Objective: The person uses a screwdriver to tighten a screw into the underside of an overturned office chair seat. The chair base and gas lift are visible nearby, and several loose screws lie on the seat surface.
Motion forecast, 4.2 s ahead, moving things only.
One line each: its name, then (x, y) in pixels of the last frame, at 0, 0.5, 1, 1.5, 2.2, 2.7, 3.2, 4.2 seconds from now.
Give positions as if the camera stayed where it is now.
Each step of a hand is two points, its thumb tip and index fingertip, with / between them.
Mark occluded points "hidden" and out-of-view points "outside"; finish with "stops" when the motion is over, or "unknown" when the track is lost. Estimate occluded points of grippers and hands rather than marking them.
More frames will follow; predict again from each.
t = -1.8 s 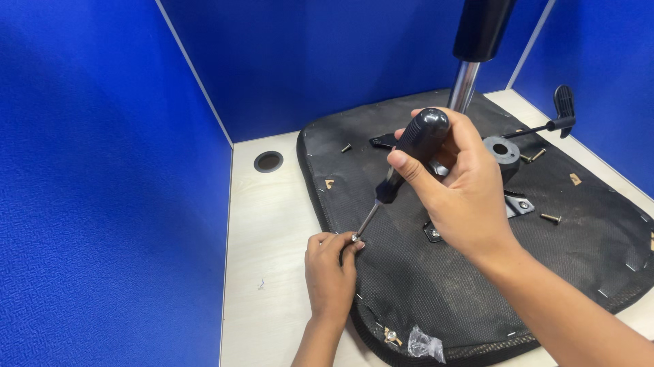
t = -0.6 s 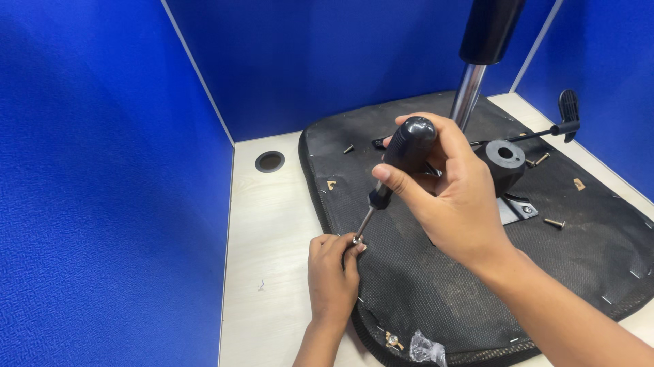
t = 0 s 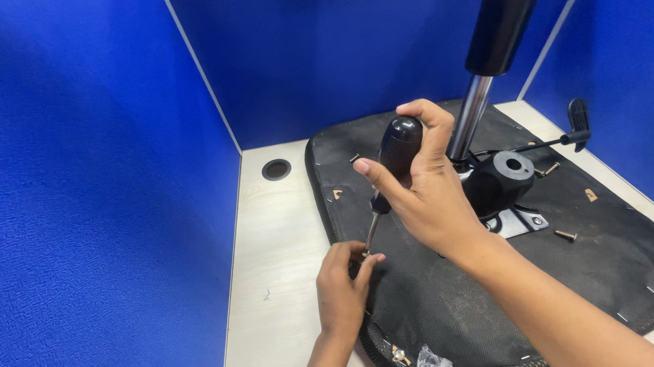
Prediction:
black-handled screwdriver: (387, 182) (381, 173) (391, 176) (381, 176) (375, 183) (368, 179) (377, 176) (374, 178)
left hand: (379, 257)/(363, 255) (364, 250)/(361, 247) (371, 252)/(365, 244) (367, 245)/(363, 238) (372, 251)/(366, 240) (361, 253)/(364, 238) (373, 250)/(366, 244) (371, 249)/(363, 246)
right hand: (367, 167)/(408, 115) (370, 178)/(407, 101) (374, 199)/(371, 186) (361, 196)/(363, 196) (345, 215)/(357, 201) (357, 206)/(350, 192) (365, 203)/(360, 186) (363, 201)/(355, 189)

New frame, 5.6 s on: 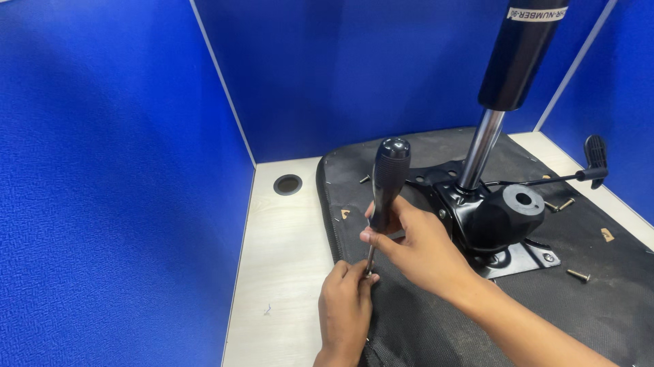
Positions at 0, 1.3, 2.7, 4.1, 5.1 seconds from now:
black-handled screwdriver: (382, 205) (501, 292) (491, 299) stops
left hand: (372, 276)/(369, 267) (365, 276)/(373, 262) (374, 274)/(375, 261) (365, 278)/(370, 264) (388, 278)/(375, 257)
right hand: (364, 236)/(370, 214) (469, 285)/(469, 262) (460, 290)/(465, 272) stops

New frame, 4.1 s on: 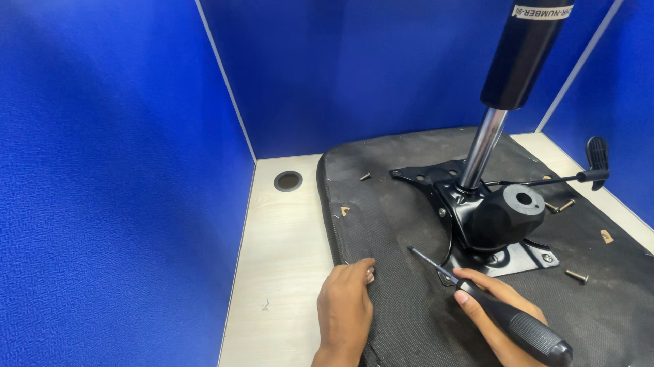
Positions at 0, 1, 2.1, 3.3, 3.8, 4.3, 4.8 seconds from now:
left hand: (364, 277)/(369, 262) (386, 276)/(374, 256) (380, 272)/(375, 261) (374, 273)/(359, 266) (368, 277)/(374, 267) (386, 276)/(369, 251) (368, 276)/(367, 261)

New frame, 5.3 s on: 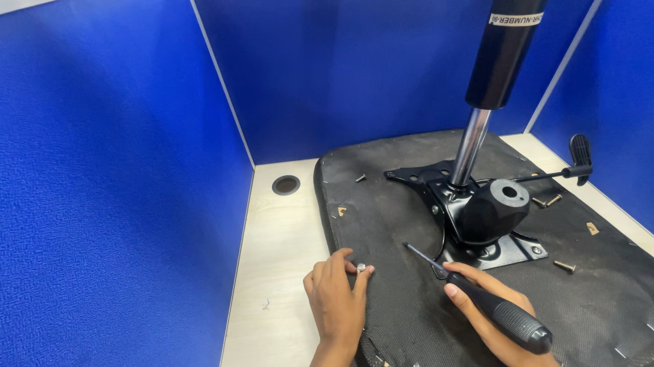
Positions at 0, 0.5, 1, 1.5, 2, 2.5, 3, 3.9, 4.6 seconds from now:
left hand: (370, 271)/(350, 253) (365, 267)/(361, 270) (379, 271)/(368, 260) (371, 262)/(366, 263) (369, 261)/(361, 265) (385, 264)/(358, 245) (365, 262)/(357, 260) (368, 267)/(352, 254) (363, 277)/(371, 254)

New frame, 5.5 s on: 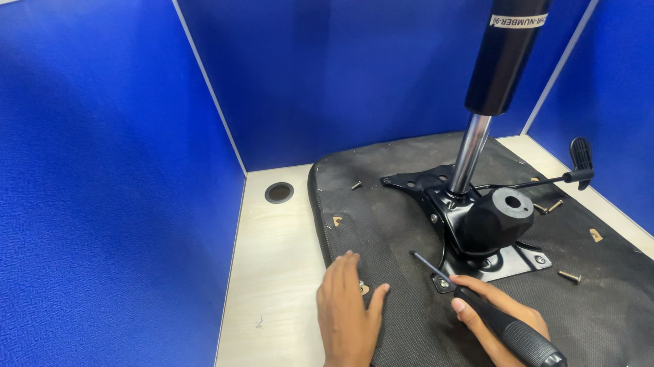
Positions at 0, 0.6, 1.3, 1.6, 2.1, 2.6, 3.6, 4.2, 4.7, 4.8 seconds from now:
black-handled screwdriver: (483, 309) (485, 309) (485, 312) (483, 310) (483, 310) (452, 257) (383, 215) stops
left hand: (386, 281)/(353, 252) (375, 289)/(384, 273) (370, 287)/(375, 287) (382, 286)/(377, 275) (368, 284)/(360, 272) (366, 290)/(361, 276) (369, 288)/(358, 285) stops
right hand: (452, 298)/(457, 280) (451, 298)/(456, 279) (451, 300)/(456, 281) (450, 299)/(455, 280) (450, 300)/(455, 281) (415, 261)/(433, 247) (368, 223)/(384, 225) (366, 225)/(385, 225) (365, 232)/(386, 230) (366, 232)/(384, 229)

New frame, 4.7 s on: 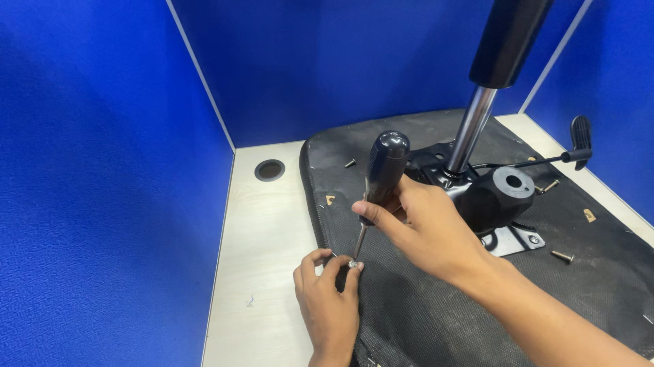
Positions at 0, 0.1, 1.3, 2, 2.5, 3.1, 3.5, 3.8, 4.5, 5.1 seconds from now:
black-handled screwdriver: (375, 197) (375, 197) (351, 197) (374, 197) (369, 191) (359, 187) (356, 198) (342, 206) (351, 205) (367, 198)
left hand: (359, 270)/(349, 264) (360, 268)/(349, 263) (355, 264)/(347, 254) (357, 260)/(351, 251) (358, 264)/(355, 253) (349, 271)/(348, 235) (352, 266)/(350, 244) (347, 267)/(349, 255) stops
right hand: (357, 210)/(379, 209) (358, 211)/(377, 208) (336, 224)/(338, 211) (346, 238)/(353, 226) (352, 232)/(361, 225) (351, 233)/(348, 224) (338, 242)/(355, 240) (343, 241)/(331, 232) (339, 242)/(343, 240) (349, 243)/(358, 235)

